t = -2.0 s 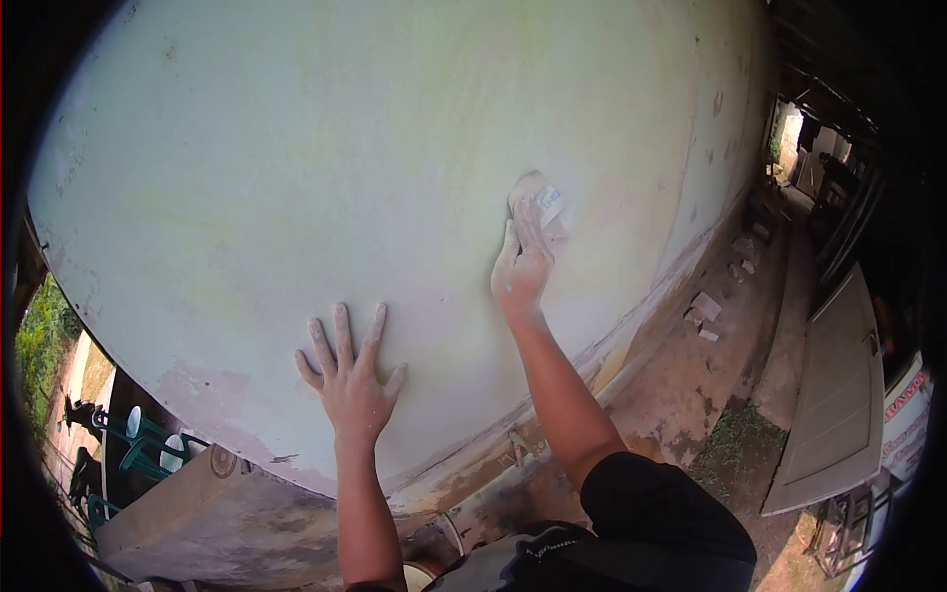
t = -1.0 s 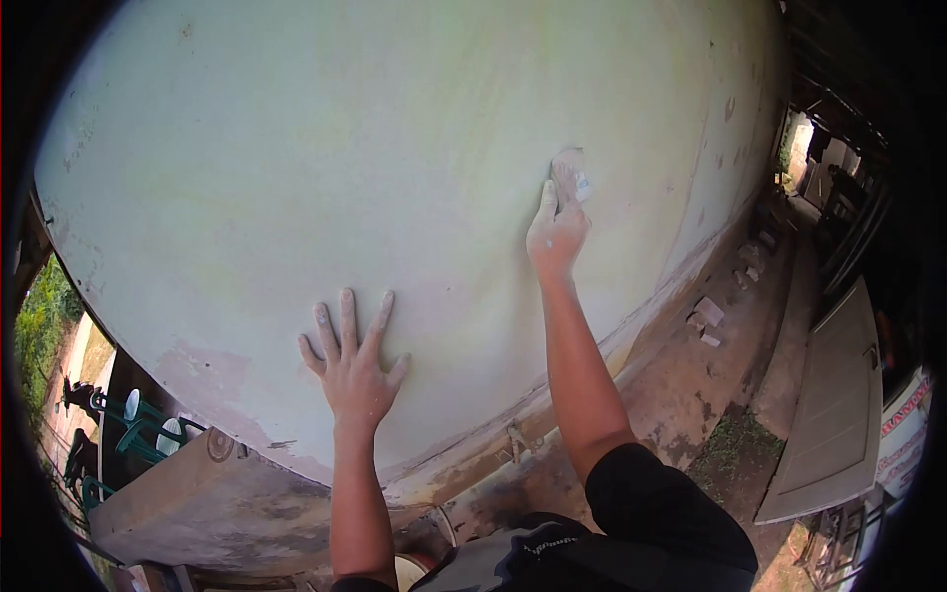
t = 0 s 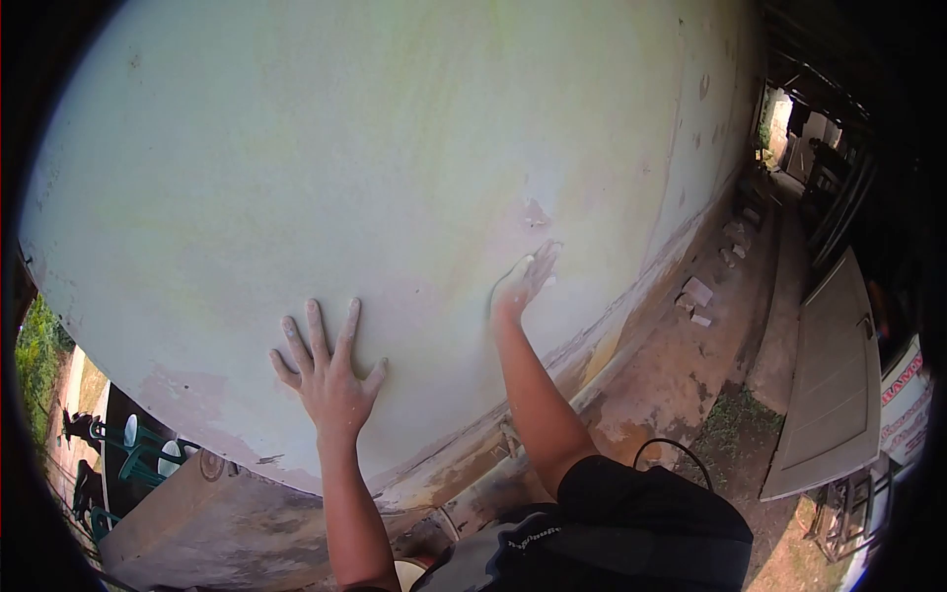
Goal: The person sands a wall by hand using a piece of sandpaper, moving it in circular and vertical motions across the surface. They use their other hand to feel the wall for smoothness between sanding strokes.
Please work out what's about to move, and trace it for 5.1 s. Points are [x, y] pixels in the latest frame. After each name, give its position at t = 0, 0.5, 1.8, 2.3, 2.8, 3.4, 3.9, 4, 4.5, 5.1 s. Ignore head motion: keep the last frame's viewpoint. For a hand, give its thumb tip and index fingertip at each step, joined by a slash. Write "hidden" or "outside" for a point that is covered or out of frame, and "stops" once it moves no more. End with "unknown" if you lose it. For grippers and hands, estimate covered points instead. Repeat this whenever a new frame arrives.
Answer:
folded piece of sandpaper: [536, 266] [556, 251] [581, 181] [574, 176] [551, 189] [589, 182] [557, 181] [570, 177] [550, 192] [558, 196]
left hand: [377, 366]/[350, 305] [375, 368]/[355, 307] [418, 340]/[393, 283] [462, 319]/[413, 261] [476, 309]/[418, 255] [470, 324]/[431, 269] unknown
right hand: [528, 255]/[548, 240] [546, 243]/[561, 225] [564, 201]/[562, 180] [550, 203]/[553, 177] [533, 221]/[530, 194] [607, 196]/[605, 176] [547, 214]/[539, 193] [553, 210]/[547, 188] [535, 222]/[530, 202] [541, 227]/[534, 210]

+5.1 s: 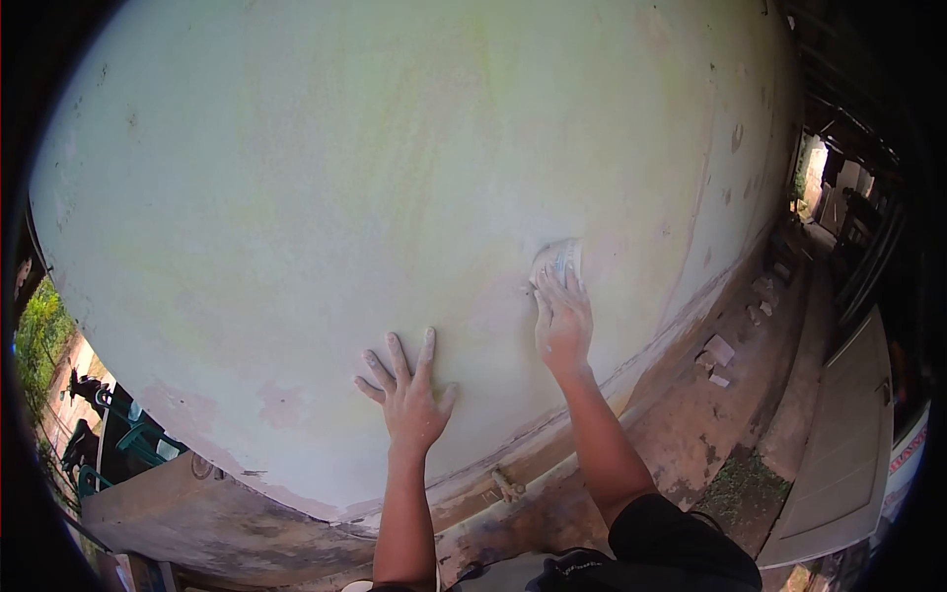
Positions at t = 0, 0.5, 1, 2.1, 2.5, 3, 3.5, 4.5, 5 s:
right hand: [535, 297]/[531, 277] [552, 297]/[549, 276] [554, 307]/[546, 289] [560, 298]/[539, 287] [561, 294]/[533, 287] [558, 290]/[532, 279] [556, 290]/[532, 277] [550, 293]/[533, 279] [539, 298]/[528, 277]

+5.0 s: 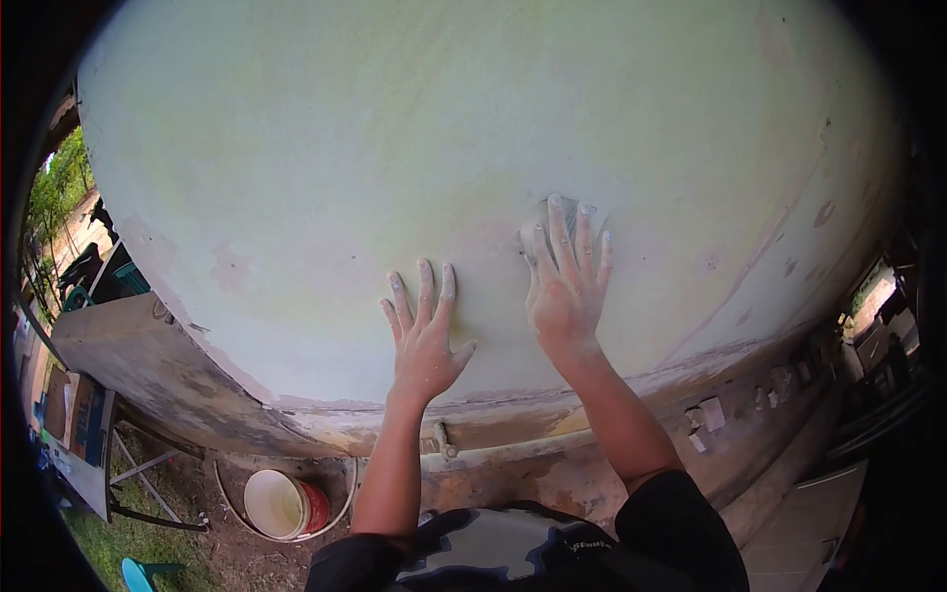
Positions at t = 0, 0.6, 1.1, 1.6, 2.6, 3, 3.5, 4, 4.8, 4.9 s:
folded piece of sandpaper: [559, 226] [609, 269] [609, 259] [603, 281] [615, 216] [696, 140] [752, 149] [744, 132] [569, 303] [601, 315]
right hand: [533, 264]/[530, 236] [573, 301]/[571, 273] [580, 277]/[590, 246] [564, 295]/[576, 268] [572, 249]/[573, 211] [644, 150]/[663, 110] [718, 133]/[743, 115] [713, 125]/[736, 104] [535, 314]/[553, 287] [567, 318]/[588, 299]

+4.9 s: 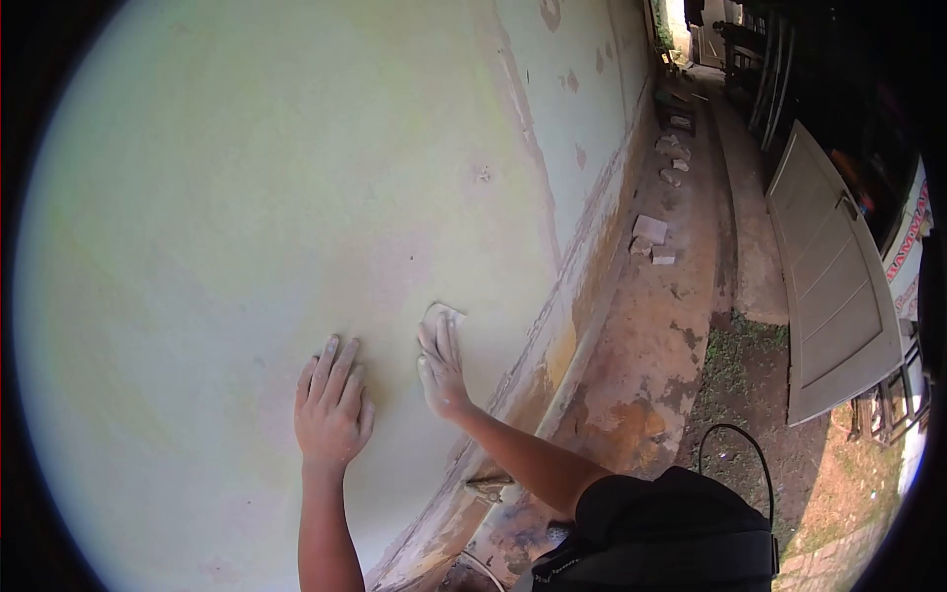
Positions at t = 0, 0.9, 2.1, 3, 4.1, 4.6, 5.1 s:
folded piece of sandpaper: [442, 324] [437, 309] [396, 429] [366, 445] [452, 355] [479, 333] [441, 376]
left hand: [360, 394]/[359, 375] [369, 415]/[365, 398] [320, 536]/[315, 522] [280, 542]/[275, 533] [299, 489]/[298, 484] [299, 487]/[300, 482] [295, 510]/[292, 504]
right hand: [421, 358]/[421, 325] [424, 336]/[426, 305] [391, 449]/[390, 423] [350, 461]/[365, 431] [436, 358]/[452, 335] [466, 331]/[482, 314] [424, 383]/[439, 356]

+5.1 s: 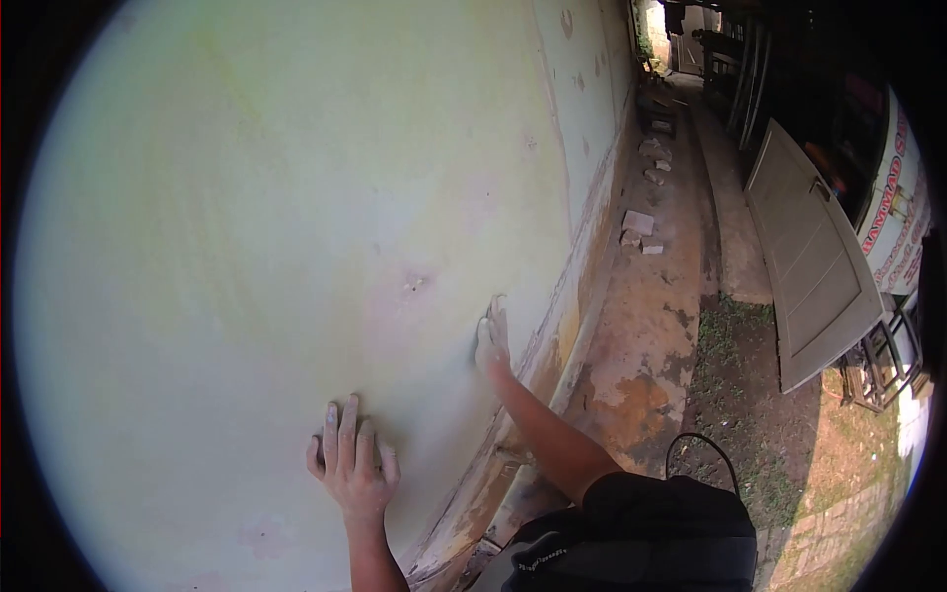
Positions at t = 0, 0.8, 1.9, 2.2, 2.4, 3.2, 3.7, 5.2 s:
folded piece of sandpaper: [496, 314] [492, 296] [473, 331] [504, 284] [465, 327] [519, 296] [501, 299] [465, 351]
left hand: [371, 440]/[370, 430] [379, 439]/[382, 436] [388, 408]/[383, 395] [392, 405]/[387, 388] [397, 393]/[392, 372] [413, 378]/[407, 355] [411, 378]/[410, 359] [390, 442]/[368, 404]
right hand: [481, 320]/[491, 296] [477, 291]/[497, 271] [457, 354]/[463, 324] [489, 296]/[501, 275] [447, 349]/[456, 315] [508, 297]/[516, 280] [485, 312]/[493, 285] [451, 371]/[460, 340]

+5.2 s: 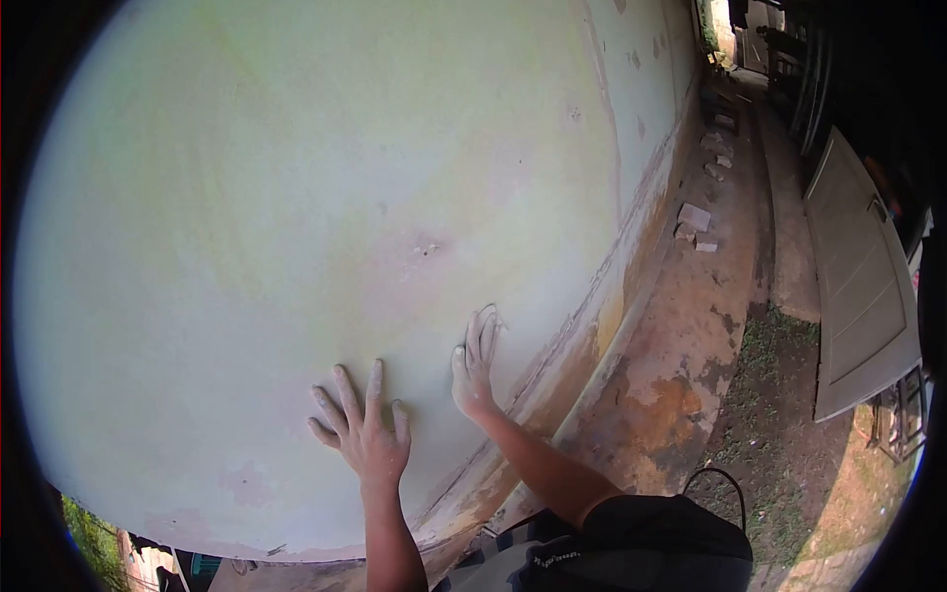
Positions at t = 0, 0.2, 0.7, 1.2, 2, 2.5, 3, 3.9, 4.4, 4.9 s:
folded piece of sandpaper: [485, 326] [524, 325] [486, 375] [474, 375] [443, 369] [419, 371] [424, 371] [507, 327] [503, 315] [505, 298]
left hand: [389, 410]/[369, 367] [395, 438]/[400, 400] [335, 449]/[348, 422] [331, 462]/[339, 444] [344, 469]/[347, 454] [329, 467]/[332, 452] [331, 458]/[331, 452] [338, 472]/[336, 464] [349, 457]/[339, 413] [373, 440]/[344, 394]
right hand: [467, 345]/[481, 313] [508, 328]/[523, 307] [469, 383]/[485, 360] [457, 387]/[470, 362] [422, 392]/[432, 361] [398, 400]/[407, 367] [406, 398]/[410, 368] [486, 342]/[490, 325] [488, 319]/[490, 306] [495, 305]/[496, 296]

